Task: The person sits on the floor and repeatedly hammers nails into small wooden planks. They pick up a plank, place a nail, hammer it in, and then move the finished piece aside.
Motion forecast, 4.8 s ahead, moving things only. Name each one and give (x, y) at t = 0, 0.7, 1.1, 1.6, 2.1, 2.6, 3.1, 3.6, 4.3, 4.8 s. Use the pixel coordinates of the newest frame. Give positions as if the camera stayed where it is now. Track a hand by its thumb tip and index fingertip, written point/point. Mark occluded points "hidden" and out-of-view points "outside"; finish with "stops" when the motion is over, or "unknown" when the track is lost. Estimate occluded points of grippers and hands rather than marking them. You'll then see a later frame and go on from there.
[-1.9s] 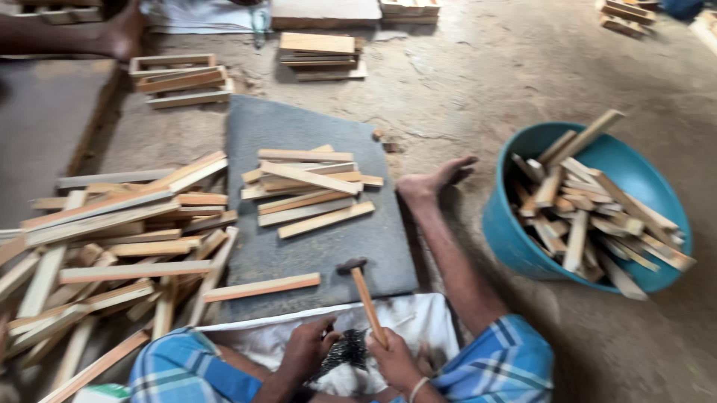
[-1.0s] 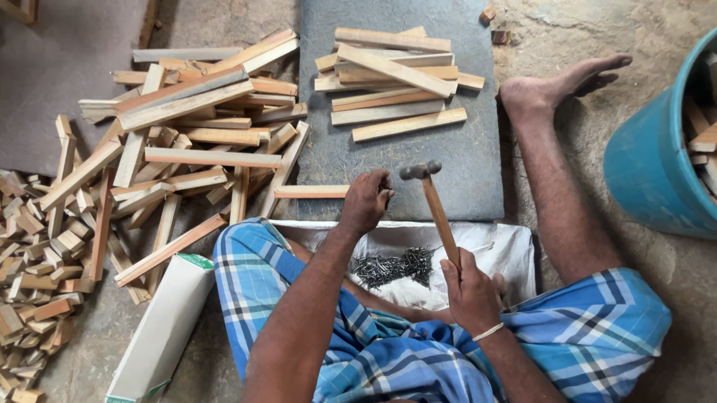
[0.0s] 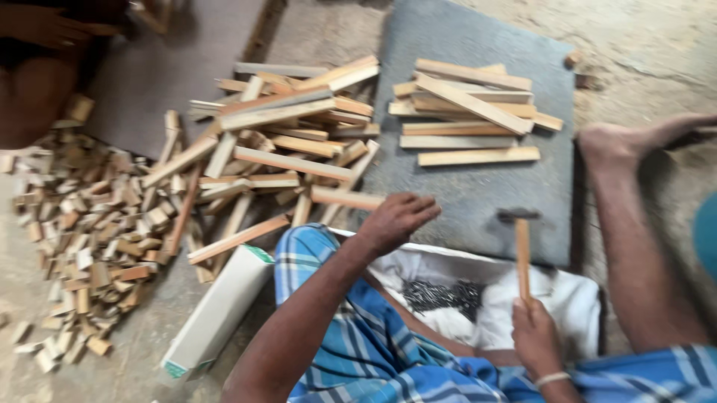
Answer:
wooden-handled hammer: (522, 251) (519, 250) (524, 254) (486, 254) (497, 255) (497, 251) (478, 248) (480, 242) (506, 258) (498, 259)
pale plank with orange edge: (367, 203) (214, 86) stops
pale yellow wooden plank: (478, 157) (483, 160) (426, 212) (396, 212) (396, 212) (391, 211) (390, 210) (393, 214) (404, 214) (394, 213)
left hand: (410, 215)/(431, 200) (447, 174)/(450, 164) (391, 211)/(386, 193) (459, 301)/(469, 298) (453, 278)/(457, 273) (444, 212)/(449, 199) (445, 212)/(446, 200) (434, 214)/(439, 189) (365, 209)/(346, 195) (451, 301)/(461, 296)
right hand: (514, 298)/(510, 305) (500, 297)/(501, 306) (503, 298)/(503, 305) (482, 306)/(484, 310) (486, 302)/(486, 307) (487, 300)/(485, 305) (489, 300)/(505, 300) (488, 300)/(498, 297) (496, 303)/(496, 316) (492, 306)/(489, 314)

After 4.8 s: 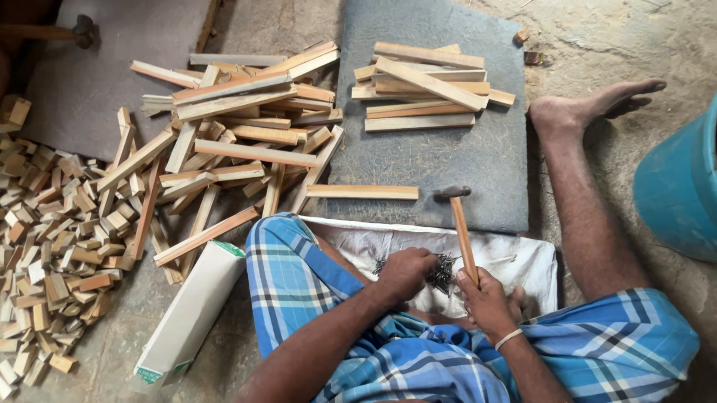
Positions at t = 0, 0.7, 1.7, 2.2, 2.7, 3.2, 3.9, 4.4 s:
wooden-handled hammer: (462, 228) (463, 229) (506, 225) (487, 231) (477, 230) (478, 227) (460, 218) (450, 235)
pale yellow wooden plank: (362, 193) (362, 193) (358, 192) (369, 201) (174, 131) stops
gray plank with reddish edge: (420, 122) (420, 122) (420, 122) (420, 122) (420, 122) (410, 165) (364, 204) (364, 204)
left hand: (422, 272)/(431, 267) (403, 192)/(406, 183) (400, 191)/(400, 169) (397, 209)/(413, 194) (370, 144)/(357, 117) (362, 191)/(368, 187) (430, 296)/(434, 291) (389, 204)/(395, 201)
right hand: (459, 273)/(457, 280) (455, 274)/(455, 276) (485, 274)/(496, 262) (488, 281)/(491, 285) (459, 273)/(460, 281) (463, 267)/(463, 274) (464, 255)/(462, 267) (454, 277)/(456, 289)

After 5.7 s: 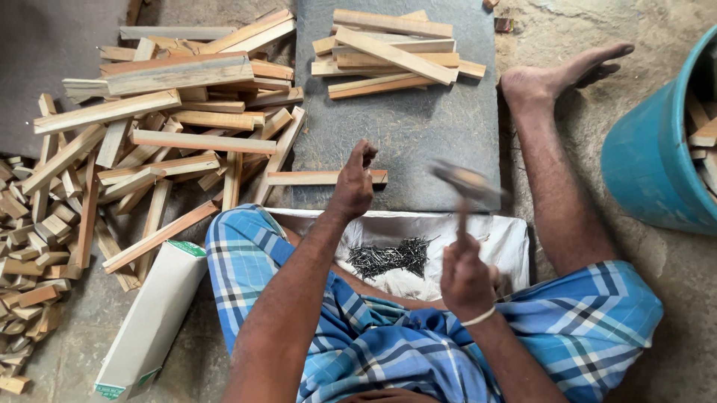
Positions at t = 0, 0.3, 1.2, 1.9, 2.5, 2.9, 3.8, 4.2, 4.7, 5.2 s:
wooden-handled hammer: (464, 213) (440, 191) (429, 207) (439, 210) (440, 208) (436, 207) (414, 198) (463, 208) (451, 203) (454, 203)
gray plank with reddish edge: (327, 177) (324, 179) (325, 179) (325, 179) (325, 179) (317, 178) (320, 179) (192, 129) (123, 84) (123, 84)
cream wooden plank: (394, 56) (394, 56) (394, 56) (394, 56) (394, 56) (394, 56) (394, 56) (394, 56) (398, 64) (372, 150)
left hand: (366, 171)/(369, 141) (379, 184)/(389, 165) (407, 261)/(410, 257) (393, 251)/(402, 245) (366, 182)/(370, 175) (380, 177)/(379, 161) (380, 184)/(374, 163) (279, 127)/(282, 105) (380, 77)/(381, 60) (349, 165)/(349, 160)
right hand: (446, 247)/(457, 235) (445, 245)/(453, 241) (433, 252)/(432, 260) (432, 253)/(434, 257) (432, 252)/(434, 256) (434, 248)/(436, 259) (434, 248)/(446, 245) (456, 251)/(456, 266) (435, 248)/(438, 252) (441, 245)/(443, 250)

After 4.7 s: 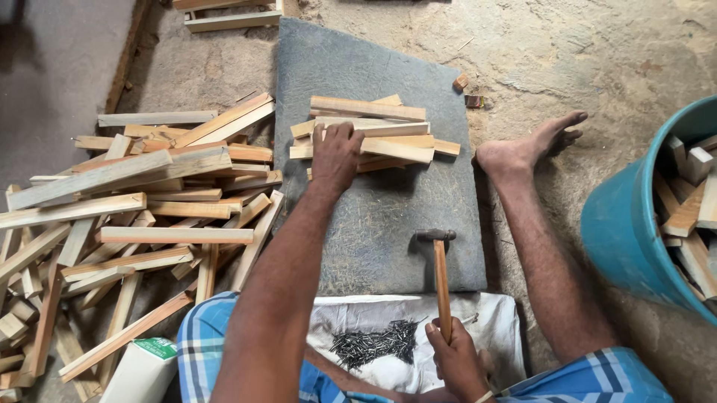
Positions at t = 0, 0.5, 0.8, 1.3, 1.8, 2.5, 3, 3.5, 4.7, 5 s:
wooden-handled hammer: (441, 274) (444, 277) (441, 284) (428, 284) (430, 285) (429, 287) (427, 276) (473, 285) (428, 275) (413, 289)
cream wooden plank: (378, 146) (354, 241) (321, 273) (321, 273) (321, 273) (321, 273) (313, 271) (313, 274) (313, 334) (313, 334)
left hand: (361, 149)/(361, 134) (332, 246)/(332, 239) (328, 282)/(333, 274) (390, 338)/(400, 328) (367, 266)/(367, 257) (342, 257)/(346, 246) (372, 248)/(370, 229) (360, 245)/(360, 215) (390, 329)/(397, 318) (391, 334)/(399, 325)
right hand: (427, 326)/(431, 329) (434, 324)/(436, 327) (436, 329)/(438, 340) (428, 334)/(429, 341) (425, 336)/(427, 340) (425, 337)/(426, 343) (435, 337)/(444, 332) (459, 349)/(465, 336) (434, 324)/(435, 337) (424, 336)/(424, 347)

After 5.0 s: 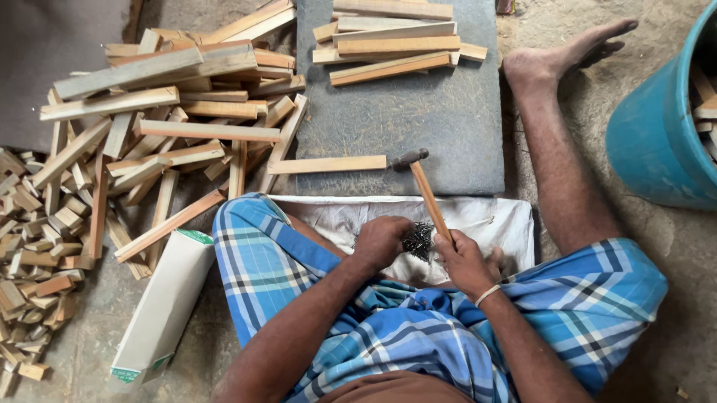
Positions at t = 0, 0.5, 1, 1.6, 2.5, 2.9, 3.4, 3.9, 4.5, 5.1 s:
wooden-handled hammer: (427, 194) (437, 189) (436, 178) (481, 170) (452, 179) (453, 182) (457, 192) (444, 196) (446, 201) (438, 183)
cream wooden plank: (327, 165) (327, 165) (328, 157) (321, 154) outside stops
orange-striped wooden plank: (391, 68) (391, 68) (391, 68) (391, 68) (391, 68) (401, 69) (338, 163) (338, 163) (338, 163) (328, 160)
left hand: (404, 234)/(412, 226) (376, 158)/(379, 148) (377, 154)/(379, 140) (368, 155)/(372, 140) (306, 82)/(293, 54) (368, 90)/(370, 90) (346, 184)/(349, 180) (408, 252)/(419, 244) (376, 167)/(378, 152) (381, 160)/(384, 148)
right hand: (435, 235)/(435, 246) (440, 232)/(437, 241) (442, 230)/(447, 231) (465, 234)/(472, 223) (446, 223)/(444, 231) (446, 222)/(444, 233) (449, 231)/(448, 244) (443, 236)/(443, 246) (445, 239)/(437, 241) (443, 235)/(454, 225)

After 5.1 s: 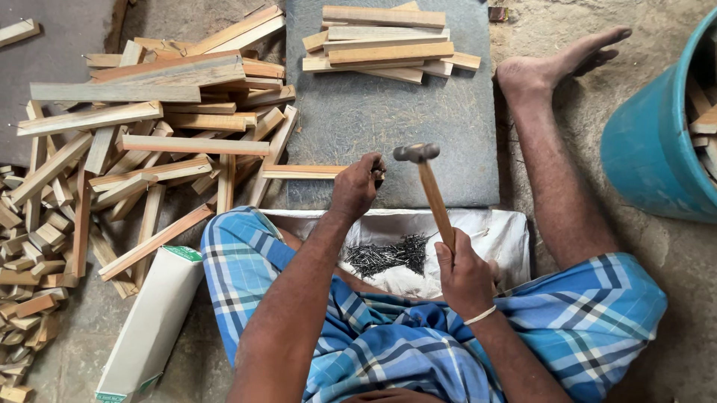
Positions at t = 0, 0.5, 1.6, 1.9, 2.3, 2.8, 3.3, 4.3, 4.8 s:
wooden-handled hammer: (432, 193) (487, 218) (427, 208) (436, 206) (440, 206) (439, 203) (432, 195) (458, 189) (453, 190)
orange-striped wooden plank: (322, 172) (326, 173) (330, 176) (330, 176) (330, 176) (324, 175) (323, 175) (108, 83) (108, 83)
golden-brown wooden plank: (391, 53) (391, 53) (391, 53) (391, 53) (391, 53) (391, 53) (391, 53) (391, 53) (379, 106)
left hand: (375, 169)/(378, 158) (370, 169)/(370, 145) (398, 252)/(407, 242) (395, 252)/(405, 247) (360, 182)/(367, 176) (384, 173)/(380, 153) (382, 172)/(379, 150) (311, 86)/(301, 51) (361, 113)/(368, 102)
right hand: (438, 244)/(449, 234) (453, 250)/(464, 232) (431, 251)/(430, 261) (436, 251)/(436, 260) (434, 251)/(436, 257) (440, 248)/(443, 254) (442, 245)/(454, 238) (443, 238)/(444, 247) (435, 237)/(438, 240)

